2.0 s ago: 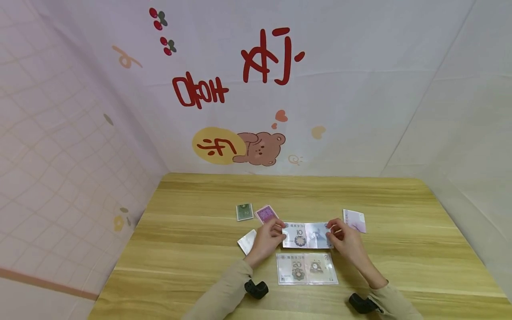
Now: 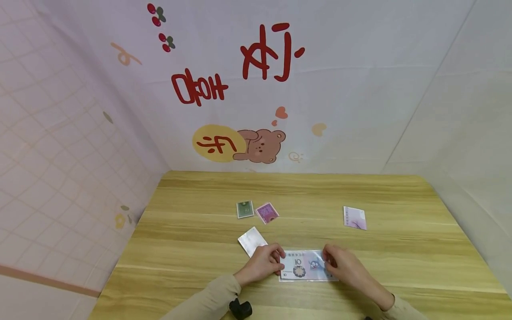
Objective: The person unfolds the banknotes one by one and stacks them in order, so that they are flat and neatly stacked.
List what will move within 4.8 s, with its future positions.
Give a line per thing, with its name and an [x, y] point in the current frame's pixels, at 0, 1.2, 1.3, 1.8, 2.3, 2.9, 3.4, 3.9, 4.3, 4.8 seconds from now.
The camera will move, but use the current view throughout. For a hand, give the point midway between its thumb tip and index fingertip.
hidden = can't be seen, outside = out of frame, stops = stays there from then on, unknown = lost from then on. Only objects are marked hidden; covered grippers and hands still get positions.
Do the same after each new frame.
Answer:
blue 10 banknote: [305, 265] [303, 269] [322, 260] stops
light purple 5 banknote: [355, 218] [355, 218] [355, 218] [355, 218] [355, 218] [354, 218] [352, 218] [349, 220] [350, 221] [346, 224]
left hand: [285, 266] [284, 264] [286, 261] [301, 248] [316, 245] [332, 234] [336, 228] [342, 224] [349, 226] [344, 227]
right hand: [326, 264] [326, 259] [328, 257] [331, 249] [343, 241] [364, 220] [362, 218] [359, 222] [360, 224] [356, 226]

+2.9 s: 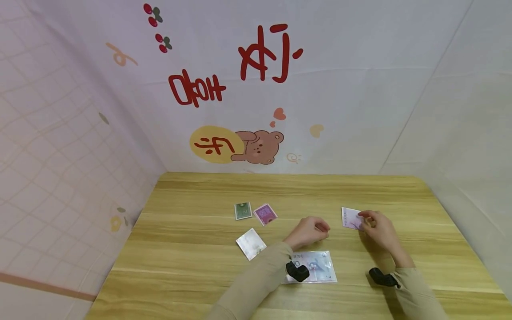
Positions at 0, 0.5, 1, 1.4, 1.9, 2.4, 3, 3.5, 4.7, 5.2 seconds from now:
light purple 5 banknote: [352, 219] [350, 219] [347, 221] [348, 222] [345, 226] [340, 231] [331, 229] [330, 227] [319, 225] [314, 225]
left hand: [330, 235] [334, 229] [340, 225] [347, 227] [342, 228] [333, 229] [326, 228] [333, 228] [309, 220] [295, 220]
right hand: [362, 221] [360, 219] [357, 223] [358, 225] [354, 227] [349, 226] [341, 226] [335, 227] [331, 225] [334, 228]

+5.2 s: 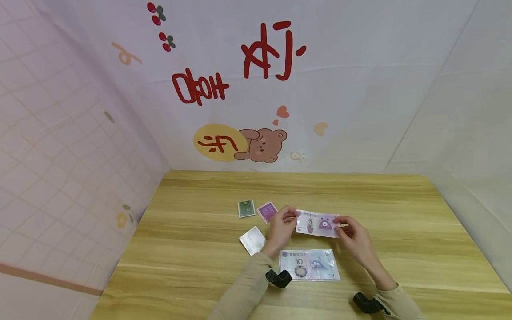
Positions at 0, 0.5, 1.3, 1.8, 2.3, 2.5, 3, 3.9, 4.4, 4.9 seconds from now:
light purple 5 banknote: [317, 224] [316, 229] [306, 245] [308, 260] [309, 266] stops
left hand: [298, 219] [297, 224] [286, 242] [287, 257] [286, 263] [286, 262] [287, 261] [281, 255] [269, 245] [255, 236]
right hand: [337, 227] [340, 230] [329, 243] [328, 255] [325, 262] [325, 261] [325, 261] [318, 254] [306, 251] [291, 254]

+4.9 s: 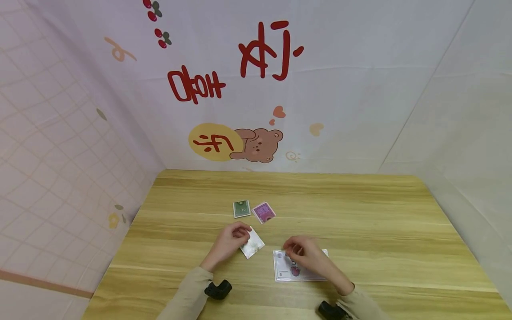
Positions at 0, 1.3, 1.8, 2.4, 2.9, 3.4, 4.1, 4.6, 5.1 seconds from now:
pale green 1 banknote: [252, 243] [251, 244] [255, 245] [265, 247] [273, 230] [273, 224] [279, 231] [285, 235] [294, 234]
left hand: [251, 236] [246, 240] [251, 238] [261, 238] [263, 232] [271, 226] [271, 225] [272, 229] [276, 233]
right hand: [287, 254] [260, 248] [263, 238] [269, 234] [279, 229] [274, 235] [292, 229] [303, 233] [315, 235]

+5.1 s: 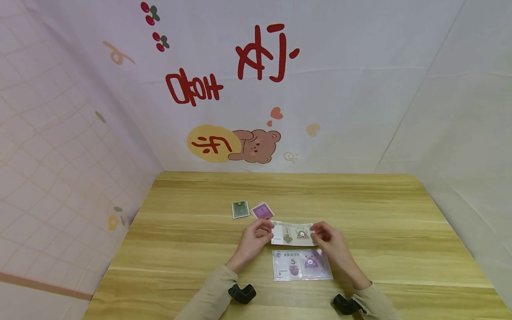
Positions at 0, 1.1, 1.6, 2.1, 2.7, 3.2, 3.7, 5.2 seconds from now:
pale green 1 banknote: [292, 234] [300, 259] [301, 264] stops
left hand: [274, 233] [280, 260] [281, 266] [280, 264] [282, 264] [273, 247] [266, 234] [258, 209]
right hand: [313, 234] [318, 258] [320, 263] [319, 263] [319, 257] [304, 245] [288, 231] [269, 216]

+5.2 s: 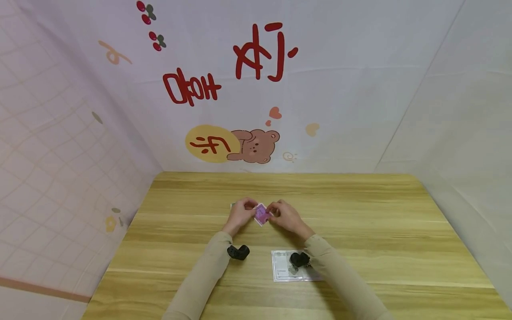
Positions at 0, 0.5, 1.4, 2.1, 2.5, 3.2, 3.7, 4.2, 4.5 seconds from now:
small magenta banknote: [261, 214] [260, 217] [274, 224] [279, 220] [281, 214] [284, 214] [285, 218] [288, 224] [292, 225]
left hand: [257, 209] [257, 210] [271, 213] [272, 216] [282, 213] [283, 215] [279, 214] [274, 221] [275, 225]
right hand: [268, 217] [269, 217] [278, 213] [289, 214] [284, 218] [287, 214] [298, 217] [308, 224] [314, 225]

